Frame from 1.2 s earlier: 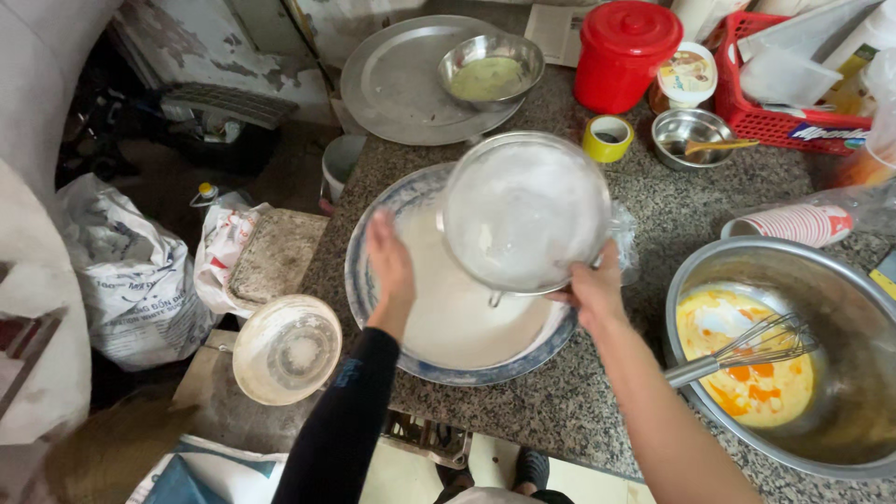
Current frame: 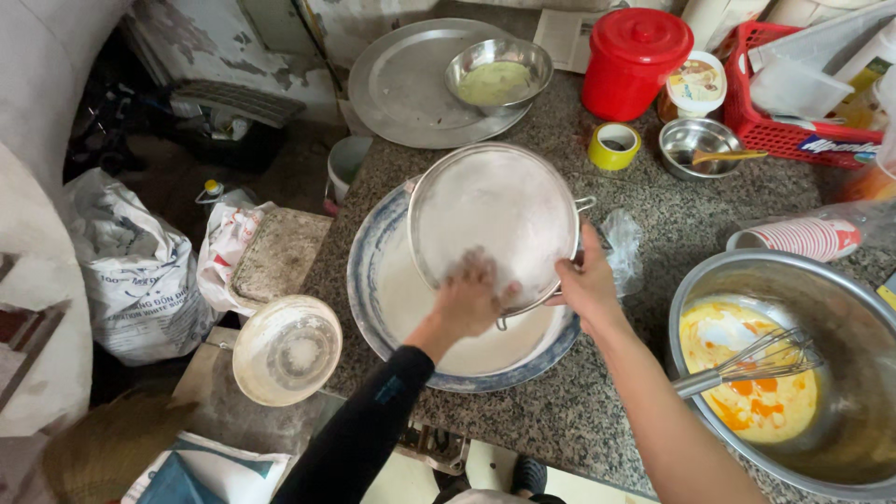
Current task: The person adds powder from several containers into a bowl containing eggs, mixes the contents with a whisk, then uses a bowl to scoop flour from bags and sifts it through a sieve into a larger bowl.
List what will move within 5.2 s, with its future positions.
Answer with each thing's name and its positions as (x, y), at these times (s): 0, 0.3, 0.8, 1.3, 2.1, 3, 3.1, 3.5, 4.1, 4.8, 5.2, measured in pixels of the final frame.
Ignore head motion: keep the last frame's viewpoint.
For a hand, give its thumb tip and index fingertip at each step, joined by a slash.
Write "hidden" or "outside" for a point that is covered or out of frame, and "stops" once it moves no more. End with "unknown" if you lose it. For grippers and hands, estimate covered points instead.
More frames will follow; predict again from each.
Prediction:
round metal mesh sieve: (494, 228) (492, 230) (487, 231) (482, 227) (453, 232) (556, 244) (692, 263) outside outside outside outside
left hand: (512, 284)/(486, 255) (499, 294)/(472, 261) (486, 310)/(475, 304) (484, 305)/(458, 293) (437, 290)/(454, 262) (432, 230)/(426, 216) (557, 249)/(557, 229) outside outside outside outside
right hand: (561, 262)/(578, 214) (559, 262)/(575, 210) (553, 261)/(571, 210) (550, 261)/(570, 212) (518, 268)/(537, 215) (626, 312)/(651, 262) (774, 362)/(818, 307) outside outside outside outside

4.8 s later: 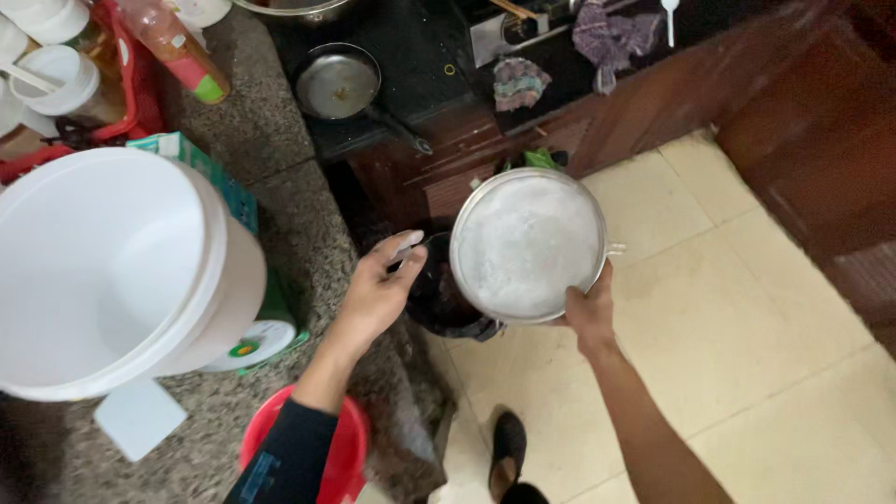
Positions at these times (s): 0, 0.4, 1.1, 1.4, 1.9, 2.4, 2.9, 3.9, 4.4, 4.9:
round metal mesh sieve: (528, 245) (540, 254) (544, 226) (544, 230) (571, 249) (570, 140) outside outside outside outside
left hand: (424, 251)/(421, 235) (411, 241)/(404, 229) (528, 305)/(506, 269) (485, 292)/(502, 255) (462, 254)/(459, 210) (419, 320)/(409, 270) outside outside outside outside
right hand: (570, 294)/(596, 251) (573, 276)/(586, 236) (609, 255)/(617, 203) (610, 258)/(611, 207) (609, 265)/(621, 221) (640, 218)/(675, 144) outside outside outside outside

